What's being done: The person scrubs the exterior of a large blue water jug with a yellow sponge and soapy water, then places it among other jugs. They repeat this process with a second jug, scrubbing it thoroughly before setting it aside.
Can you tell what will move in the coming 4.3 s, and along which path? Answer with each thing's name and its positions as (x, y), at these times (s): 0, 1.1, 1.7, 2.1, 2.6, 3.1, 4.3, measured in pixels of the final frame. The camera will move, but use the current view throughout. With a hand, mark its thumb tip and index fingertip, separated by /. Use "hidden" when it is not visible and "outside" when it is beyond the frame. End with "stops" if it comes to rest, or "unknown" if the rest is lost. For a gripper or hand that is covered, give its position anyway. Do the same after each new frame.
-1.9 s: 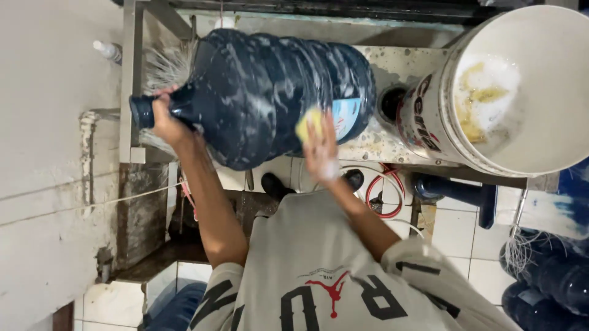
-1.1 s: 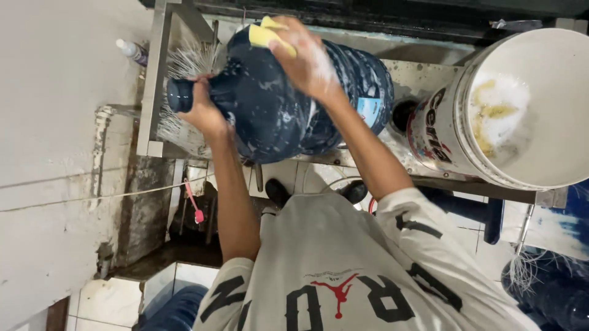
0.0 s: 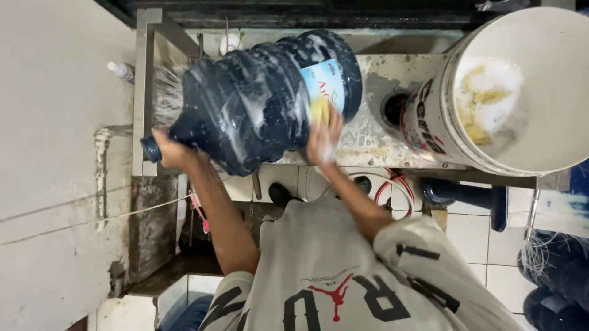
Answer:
large blue water jug: (260, 103) (276, 103) (286, 116) (292, 112) (289, 101) stops
yellow sponge: (320, 111) (361, 58) (338, 65) (289, 42) (302, 57) (323, 51) (369, 118)
left hand: (160, 125)/(166, 125) (177, 103)/(178, 99) (187, 118)/(181, 109) (202, 116)/(194, 108) (197, 103)/(195, 101) (194, 108)/(196, 106) (181, 115)/(185, 114)
right hand: (315, 117)/(320, 107) (370, 71)/(372, 61) (343, 75)/(345, 70) (306, 63)/(307, 58) (311, 90)/(312, 69) (329, 75)/(326, 67) (364, 122)/(367, 110)

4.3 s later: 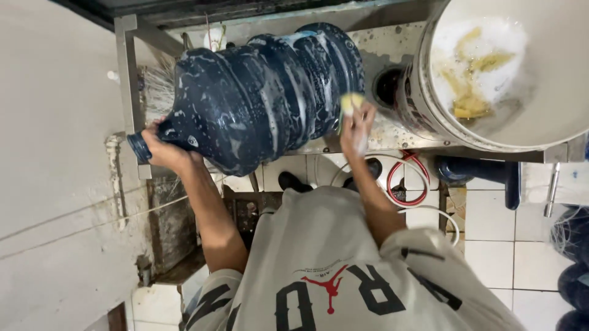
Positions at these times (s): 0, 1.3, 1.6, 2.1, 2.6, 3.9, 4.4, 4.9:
large blue water jug: (258, 99) (249, 108) (244, 113) (249, 107) (247, 104) (226, 129) (237, 111) (237, 93)
yellow sponge: (352, 104) (350, 94) (312, 43) (298, 72) (268, 58) (342, 63) (330, 104) (292, 55)
left hand: (152, 125)/(156, 123) (156, 130)/(148, 122) (156, 132)/(148, 128) (164, 124)/(155, 118) (166, 113)/(160, 109) (126, 150)/(133, 147) (132, 117)/(131, 116) (152, 93)/(144, 87)
right hand: (348, 109)/(349, 96) (350, 104)/(358, 79) (321, 63)/(322, 51) (302, 92)/(304, 74) (285, 87)/(282, 60) (341, 66)/(343, 72) (324, 115)/(328, 95) (294, 74)/(297, 66)

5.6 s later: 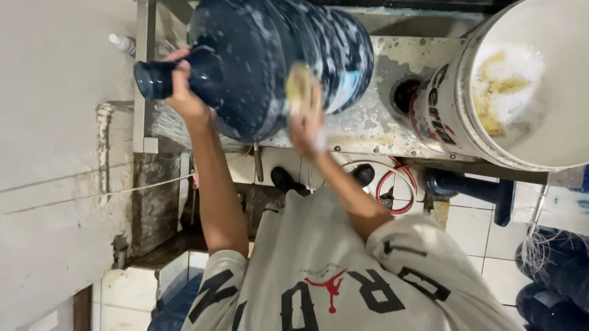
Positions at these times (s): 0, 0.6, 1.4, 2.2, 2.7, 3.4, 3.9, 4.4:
large blue water jug: (269, 64) (246, 73) (249, 109) (255, 111) (272, 80) (399, 70) (392, 67) (350, 87)
yellow sponge: (298, 84) (326, 117) (347, 82) hidden hidden (451, 23) (305, 51) (446, 27)
left hand: (184, 67)/(177, 54) (146, 102)/(151, 89) (140, 115)/(154, 105) (148, 109)/(161, 101) (160, 69)/(169, 68) (444, 36)/(425, 9) (427, 53)/outside (394, 87)/(377, 54)
right hand: (294, 108)/(292, 85) (329, 121)/(338, 106) (349, 97)/(344, 93) (344, 116)/(337, 115) (374, 110)/(364, 108) (447, 49)/(459, 16) (321, 84)/(325, 67) (462, 51)/(469, 44)

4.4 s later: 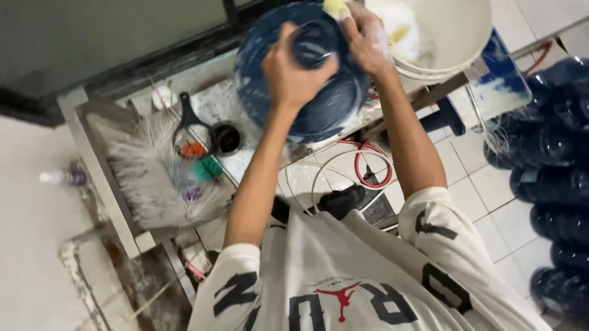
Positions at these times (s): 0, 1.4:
large blue water jug: (302, 74) outside
left hand: (334, 54)/(308, 38) outside
right hand: (357, 17)/(357, 12) (530, 294)/(494, 268)

